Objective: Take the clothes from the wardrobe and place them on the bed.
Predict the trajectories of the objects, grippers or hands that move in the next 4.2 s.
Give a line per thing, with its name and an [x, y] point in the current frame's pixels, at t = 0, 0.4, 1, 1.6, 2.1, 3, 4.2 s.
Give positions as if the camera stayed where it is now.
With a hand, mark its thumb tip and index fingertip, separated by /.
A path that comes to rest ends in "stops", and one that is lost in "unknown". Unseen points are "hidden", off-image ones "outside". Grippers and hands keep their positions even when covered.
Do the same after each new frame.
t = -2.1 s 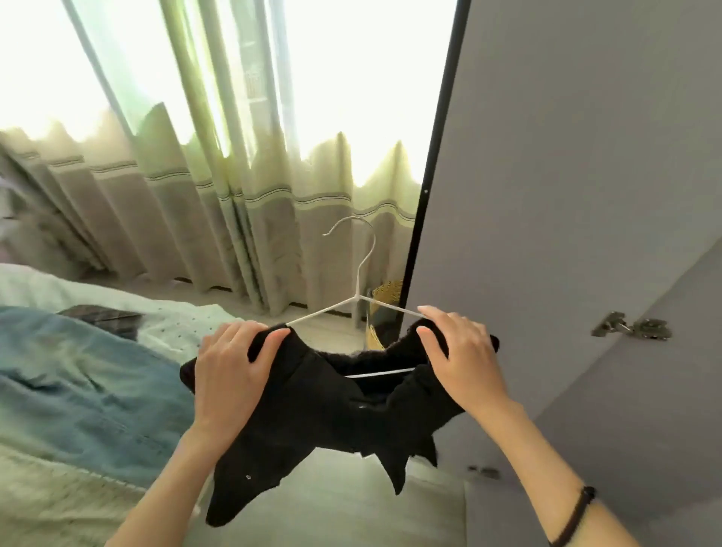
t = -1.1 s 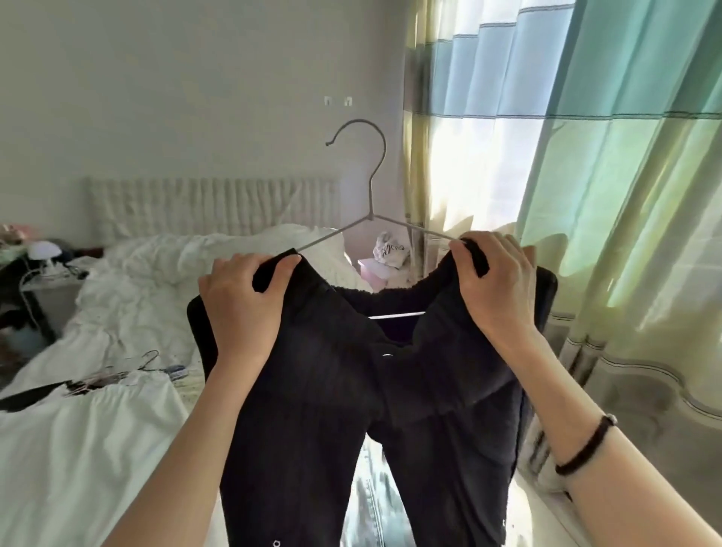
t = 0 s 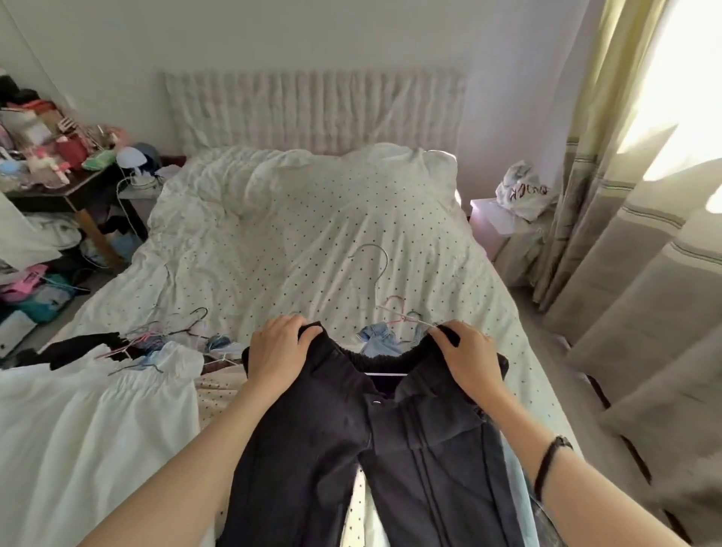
left hand: [316, 321]/[305, 324] [337, 332]/[328, 334] [354, 375]/[356, 357] [515, 530]/[521, 494] unknown
right hand: [434, 325]/[436, 326] [415, 337]/[421, 343] [418, 377]/[429, 361] outside unknown

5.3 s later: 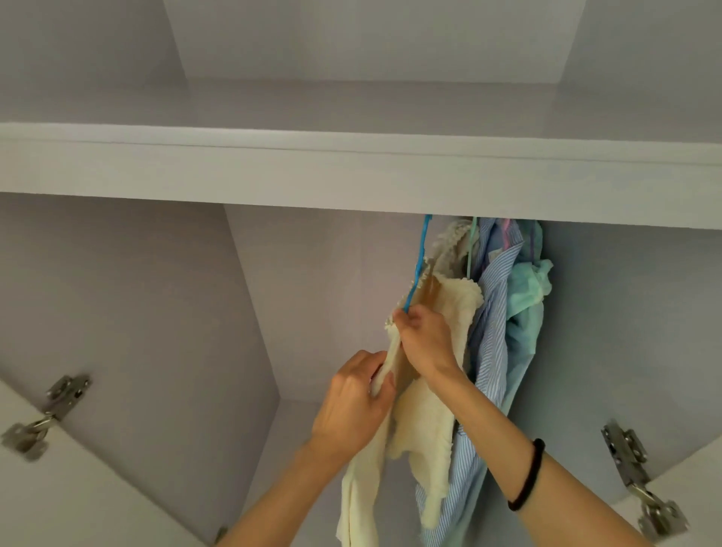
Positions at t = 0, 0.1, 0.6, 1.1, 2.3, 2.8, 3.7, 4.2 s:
cream long-sleeve top on blue hanger: [372, 434] [360, 452] [344, 460] [241, 490] hidden hidden hidden hidden
left hand: [391, 372]/[397, 363] [379, 387]/[376, 384] [235, 400]/[229, 375] [156, 478]/[147, 470] unknown
right hand: [396, 306]/[399, 327] [381, 320]/[381, 336] [338, 372]/[337, 386] [290, 389]/[291, 401] unknown

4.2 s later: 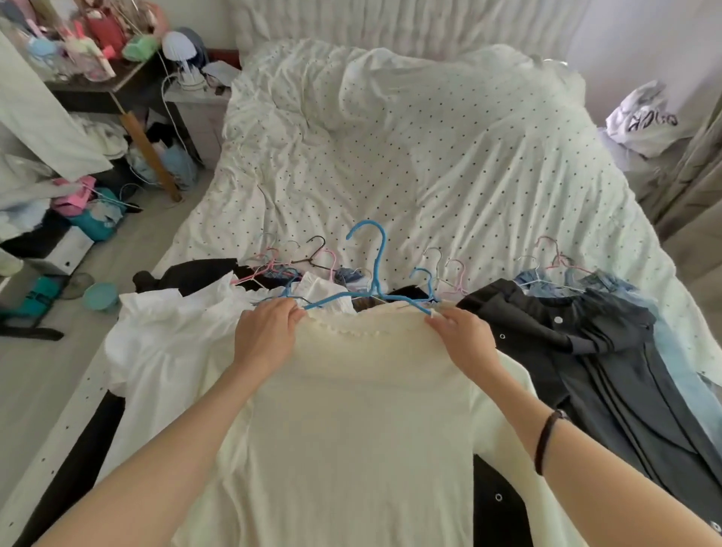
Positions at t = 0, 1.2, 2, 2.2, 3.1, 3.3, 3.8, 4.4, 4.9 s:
cream long-sleeve top on blue hanger: [367, 440] outside stops
left hand: [296, 306]/[289, 316] [474, 307]/[466, 287] unknown
right hand: [431, 315]/[434, 324] [518, 324]/[536, 293] unknown

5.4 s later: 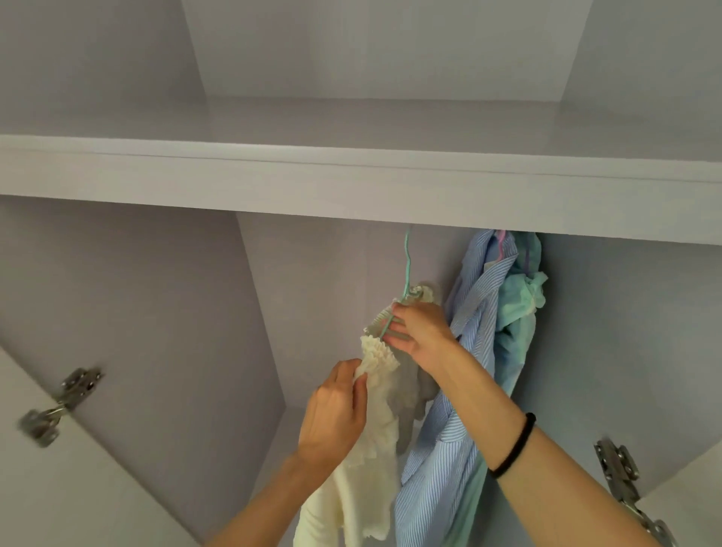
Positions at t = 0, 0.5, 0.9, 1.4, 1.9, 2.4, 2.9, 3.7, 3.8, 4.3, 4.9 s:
cream ruffled blouse on mint hanger: [367, 451] [363, 463] [267, 480] outside hidden hidden hidden hidden hidden hidden hidden
left hand: [361, 371]/[361, 360] [247, 375]/[251, 353] [194, 434]/[189, 422] outside unknown
right hand: [388, 308]/[385, 312] [318, 353]/[320, 356] [250, 381]/[275, 397] outside unknown

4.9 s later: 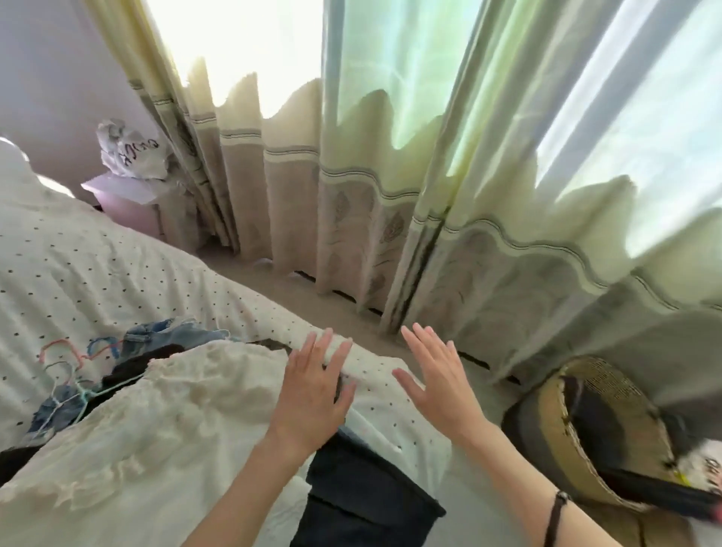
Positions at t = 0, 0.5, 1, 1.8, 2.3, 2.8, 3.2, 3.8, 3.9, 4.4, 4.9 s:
left hand: [351, 380]/[346, 346] outside unknown
right hand: [393, 364]/[403, 319] outside unknown

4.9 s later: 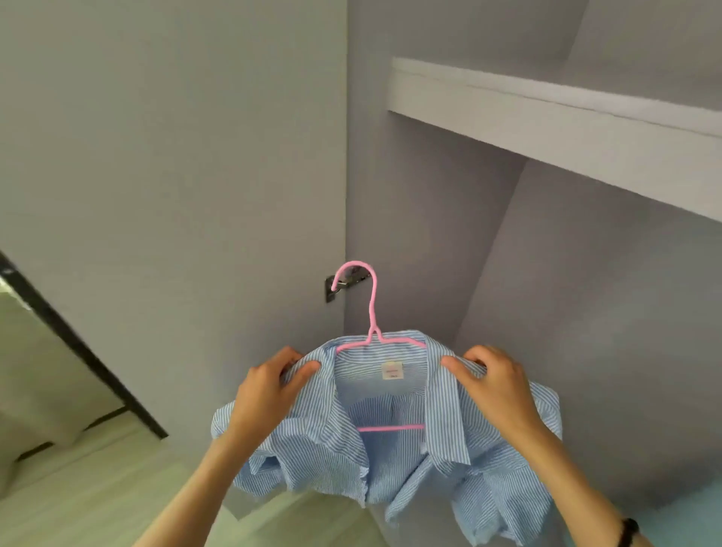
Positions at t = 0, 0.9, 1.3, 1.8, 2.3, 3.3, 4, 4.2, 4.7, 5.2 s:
blue striped shirt on pink hanger: [389, 445] outside outside hidden hidden hidden hidden hidden hidden hidden
right hand: [442, 358]/[462, 372] outside unknown

